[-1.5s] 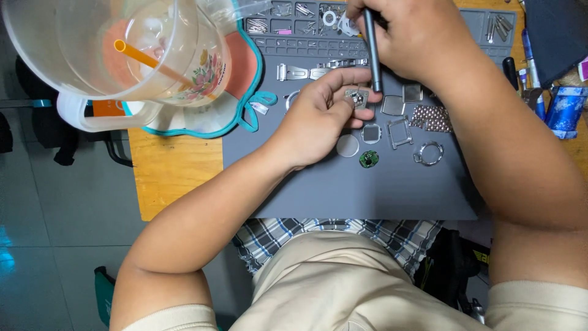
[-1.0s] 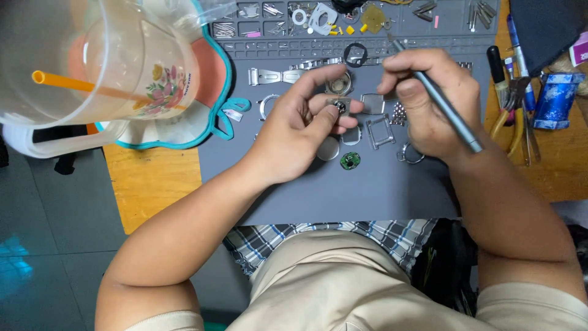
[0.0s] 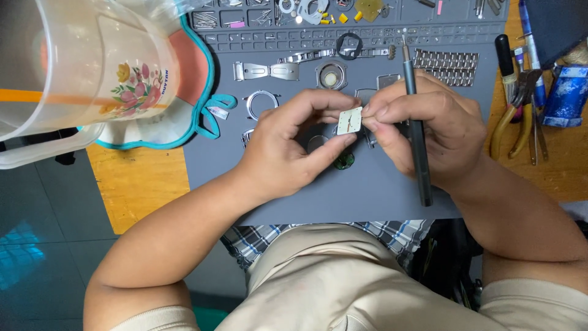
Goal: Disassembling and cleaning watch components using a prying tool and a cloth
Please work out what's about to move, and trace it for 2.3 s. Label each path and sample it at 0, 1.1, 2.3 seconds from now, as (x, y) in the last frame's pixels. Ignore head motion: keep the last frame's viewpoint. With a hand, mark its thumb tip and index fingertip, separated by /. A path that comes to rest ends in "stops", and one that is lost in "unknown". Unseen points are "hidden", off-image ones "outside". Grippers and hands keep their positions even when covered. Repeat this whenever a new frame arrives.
square watch dial with movement: (349, 120) (352, 123) (279, 61)
grey pen-shaped prying tool: (417, 127) (410, 122) (497, 103)
left hand: (350, 138)/(350, 102) (357, 146)/(355, 102) (256, 39)/(255, 48)
right hand: (368, 115)/(385, 113) (362, 112)/(381, 113) (473, 95)/(479, 82)

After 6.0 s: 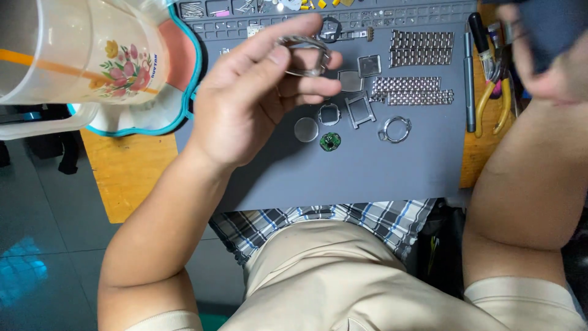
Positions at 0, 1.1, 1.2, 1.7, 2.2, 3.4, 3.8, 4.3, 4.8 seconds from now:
silver metal watch case: (302, 55) (307, 113) (299, 105) (335, 125) hidden hidden hidden hidden hidden
dark blue cleaning cloth: (554, 29) (363, 92) (373, 97) (369, 97) (337, 90) (333, 101) (337, 102) (333, 114) (326, 113)
left hand: (284, 53)/(315, 24) (294, 126)/(324, 96) (284, 111)/(313, 86) (323, 134)/(349, 106) (318, 128)/(337, 85) (277, 77)/(314, 82) (326, 98)/(323, 77) (323, 128)/(326, 106) (309, 114)/(292, 131)
right hand: (560, 4)/(525, 5) (396, 27)/(366, 50) (410, 26)/(368, 55) (396, 62)/(352, 64) (346, 141)/(345, 132) (370, 88)/(372, 72) (355, 96)/(346, 68) (348, 99)/(346, 85) (342, 101)/(339, 83)

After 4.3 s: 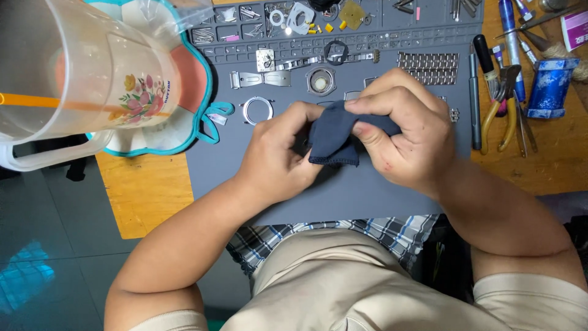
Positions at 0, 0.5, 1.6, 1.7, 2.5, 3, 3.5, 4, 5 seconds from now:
dark blue cleaning cloth: (337, 133) (330, 132) (233, 86) (219, 84) (305, 70) (330, 126) (332, 143) (344, 143) (340, 133)
round green circuit board: (339, 162) (339, 162) (339, 162) (331, 154) (340, 71) (348, 8) stops
left hand: (326, 143)/(329, 122) (312, 130)/(295, 147) (213, 95)/(203, 68) (198, 94)/(180, 62) (292, 72)/(294, 39) (320, 122)/(322, 111) (319, 134)/(311, 164) (328, 138)/(321, 165) (321, 124)/(344, 103)
right hand: (353, 118)/(351, 104) (345, 118)/(343, 100) (342, 152)/(327, 128) (337, 161)/(321, 142) unknown

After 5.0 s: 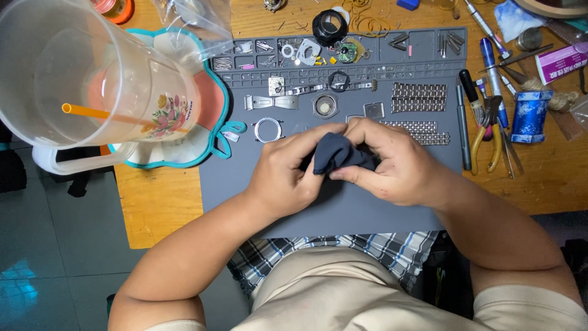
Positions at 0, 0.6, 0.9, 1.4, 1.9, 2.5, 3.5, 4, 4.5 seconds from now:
dark blue cleaning cloth: (340, 154) (347, 146) (344, 154) (340, 162) (342, 164) (337, 163) (341, 170) (341, 163) (344, 152)
left hand: (323, 146)/(343, 129) (324, 149)/(339, 118) (326, 148)/(345, 131) (333, 152)/(339, 138) (326, 149)/(337, 151) (325, 156)/(318, 174) (341, 172)/(329, 179) (333, 157)/(342, 138) (331, 152)/(326, 137)
right hand: (334, 167)/(351, 158) (348, 151)/(348, 142) (357, 132)/(352, 137) (358, 152)/(352, 138) (346, 157)/(345, 145) (347, 160)/(338, 151) (346, 159)/(344, 155) (359, 146)/(344, 147) (357, 130)/(347, 132)

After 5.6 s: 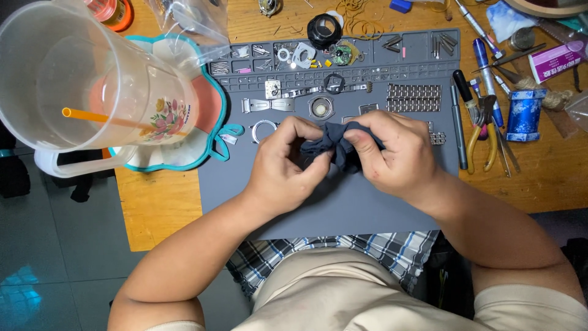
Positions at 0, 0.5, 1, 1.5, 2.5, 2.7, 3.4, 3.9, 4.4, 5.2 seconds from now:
dark blue cleaning cloth: (338, 145) (332, 143) (339, 159) (340, 143) (341, 153) (337, 149) (347, 158) (345, 160) (339, 156) (355, 155)
left hand: (330, 151)/(322, 138) (317, 147)/(326, 128) (331, 160)/(326, 176) (325, 150)/(340, 143) (331, 153)/(338, 158) (329, 154)/(332, 158) (326, 148)/(332, 136) (326, 144)/(330, 133) (320, 148)/(321, 129) (312, 160)/(324, 169)
right hand: (354, 125)/(347, 126) (347, 138)/(346, 130) (349, 147)/(345, 148) (355, 129)/(345, 128) (351, 135)/(342, 135) (343, 138)/(339, 134) (345, 148)/(353, 152) (341, 140)/(351, 154) (337, 146)/(342, 155) (372, 114)/(354, 133)

